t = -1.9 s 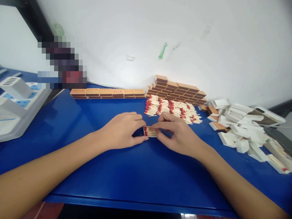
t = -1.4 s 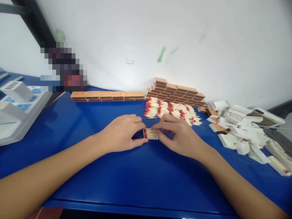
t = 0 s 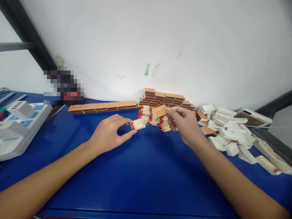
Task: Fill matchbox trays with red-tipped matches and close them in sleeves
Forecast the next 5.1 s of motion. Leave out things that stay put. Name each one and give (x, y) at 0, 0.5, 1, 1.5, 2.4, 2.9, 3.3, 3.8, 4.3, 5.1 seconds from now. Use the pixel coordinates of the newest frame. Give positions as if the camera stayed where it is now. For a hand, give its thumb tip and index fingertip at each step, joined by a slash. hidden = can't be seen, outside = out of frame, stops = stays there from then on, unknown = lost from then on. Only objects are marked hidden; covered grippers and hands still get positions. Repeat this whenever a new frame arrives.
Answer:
white tray full of matches: (138, 125) (138, 127) (139, 126) (138, 126) (141, 130) (141, 137) (142, 141) (142, 141) (143, 137) (145, 136)
orange matchbox sleeve: (160, 112) (151, 122) (152, 125) (151, 124) (154, 129) (153, 135) (153, 140) (153, 142) (154, 141) (158, 138)
left hand: (134, 132)/(132, 126) (135, 133)/(133, 125) (134, 131)/(134, 123) (135, 133)/(134, 124) (137, 139)/(138, 127) (140, 147)/(146, 131) (143, 150)/(149, 135) (141, 151)/(149, 135) (144, 142)/(149, 135) (144, 143)/(148, 132)
right hand: (165, 108)/(170, 117) (155, 118)/(158, 127) (156, 122)/(161, 131) (157, 120)/(158, 121) (157, 120)/(149, 125) (154, 122)/(147, 129) (150, 125)/(149, 137) (149, 127)/(152, 136) (148, 127)/(153, 135) (151, 125)/(153, 134)

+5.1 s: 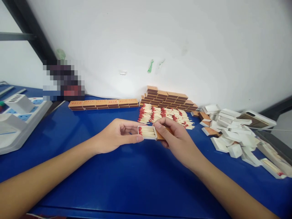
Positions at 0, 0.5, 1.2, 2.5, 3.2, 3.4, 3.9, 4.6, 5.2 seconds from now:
white tray full of matches: (147, 133) (145, 133) (142, 138) (142, 138) (136, 135) (136, 135) hidden hidden (147, 130)
orange matchbox sleeve: (162, 134) (159, 134) (155, 137) (155, 138) (149, 146) (149, 146) (149, 150) (148, 148) (146, 151)
left hand: (146, 140)/(150, 129) (147, 143)/(146, 127) (145, 147)/(148, 137) (148, 147)/(146, 135) (141, 142)/(141, 132) (146, 144)/(143, 126) (151, 157)/(149, 140) (151, 158)/(148, 140) (146, 158)/(144, 146)
right hand: (154, 121)/(156, 131) (153, 122)/(152, 130) (152, 125)/(147, 129) (149, 126)/(146, 131) (147, 137)/(146, 136) (145, 139)/(143, 131) (149, 139)/(140, 131) (143, 139)/(142, 135) (148, 135)/(149, 130)

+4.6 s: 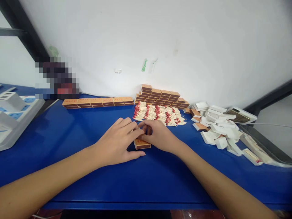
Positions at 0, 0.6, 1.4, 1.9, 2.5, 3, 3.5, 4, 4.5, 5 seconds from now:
white tray full of matches: hidden (142, 127) (144, 128) (144, 126) (144, 124) (145, 119) (150, 115) hidden hidden hidden
orange matchbox sleeve: (142, 144) (140, 146) (130, 127) (131, 126) (132, 125) (133, 120) (139, 118) (138, 118) (137, 113) (127, 94)
left hand: (145, 152)/(143, 136) (141, 152)/(138, 142) (132, 134)/(134, 124) (133, 134)/(134, 124) (134, 133)/(134, 122) (136, 125)/(133, 116) (139, 126)/(137, 114) (139, 126)/(137, 114) (136, 121)/(133, 111) (129, 96)/(124, 93)
right hand: (138, 136)/(137, 132) (143, 131)/(144, 127) (147, 134)/(143, 126) (146, 130)/(143, 123) (145, 130)/(142, 122) (142, 123)/(143, 113) (147, 121)/(148, 104) (139, 132)/(145, 108) (139, 129)/(145, 105) (145, 123)/(143, 115)

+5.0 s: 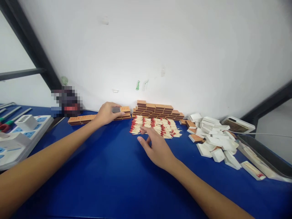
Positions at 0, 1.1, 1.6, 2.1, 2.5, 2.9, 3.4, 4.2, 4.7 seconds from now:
white matchbox tray: hidden hidden hidden (209, 125) (212, 124) (160, 124) (136, 154) (137, 154) (135, 152)
left hand: (126, 112)/(123, 109) (124, 117)/(123, 111) (121, 135)/(121, 135) (126, 144)/(128, 141) (126, 145)/(129, 140) (128, 148)/(130, 136) (132, 162)/(133, 145) (132, 159)/(133, 152) (131, 157)/(132, 149)
right hand: (139, 138)/(138, 130) (157, 122)/(156, 126) (194, 119)/(196, 121) (207, 124)/(210, 126) (211, 121)/(213, 123) (165, 126)/(165, 128) (152, 141)/(152, 142) (156, 142)/(159, 145) (156, 141)/(158, 145)

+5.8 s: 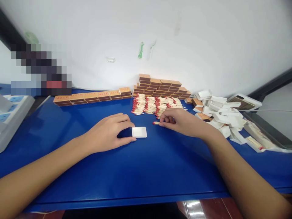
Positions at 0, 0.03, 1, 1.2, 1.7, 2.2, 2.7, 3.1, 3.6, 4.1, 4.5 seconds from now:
small bunch of red-tipped matches: (157, 123) (157, 123) (157, 124) (157, 124) (156, 124) (142, 131) (141, 136) (141, 137) (141, 137) hidden hidden
red-tipped match: hidden hidden hidden hidden hidden hidden hidden hidden (153, 123) (141, 135) hidden
right hand: (161, 123)/(163, 126) (161, 124)/(163, 127) (159, 123)/(162, 126) (159, 123)/(162, 126) (160, 124)/(162, 127) (148, 130)/(149, 132) (147, 134)/(148, 137) (154, 122)/(155, 125) (156, 123)/(158, 126) (148, 130)/(147, 132) (153, 116)/(153, 117)

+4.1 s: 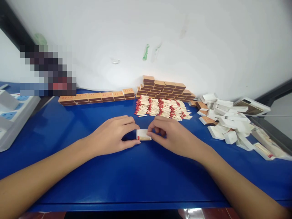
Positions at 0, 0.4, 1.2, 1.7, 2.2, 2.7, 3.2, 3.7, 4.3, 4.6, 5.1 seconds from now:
pair of red-tipped matches: hidden hidden (150, 117) (154, 127) (155, 128) (155, 128) (154, 128) (153, 127) (142, 131) (142, 134) hidden
right hand: (151, 132)/(151, 134) (156, 118)/(157, 119) (154, 117)/(156, 119) (158, 125)/(161, 129) (163, 128)/(167, 133) (161, 129)/(164, 133) (159, 128)/(161, 128) (158, 126)/(160, 130) (149, 130)/(149, 132) (148, 132)/(148, 134) (145, 120)/(147, 121)

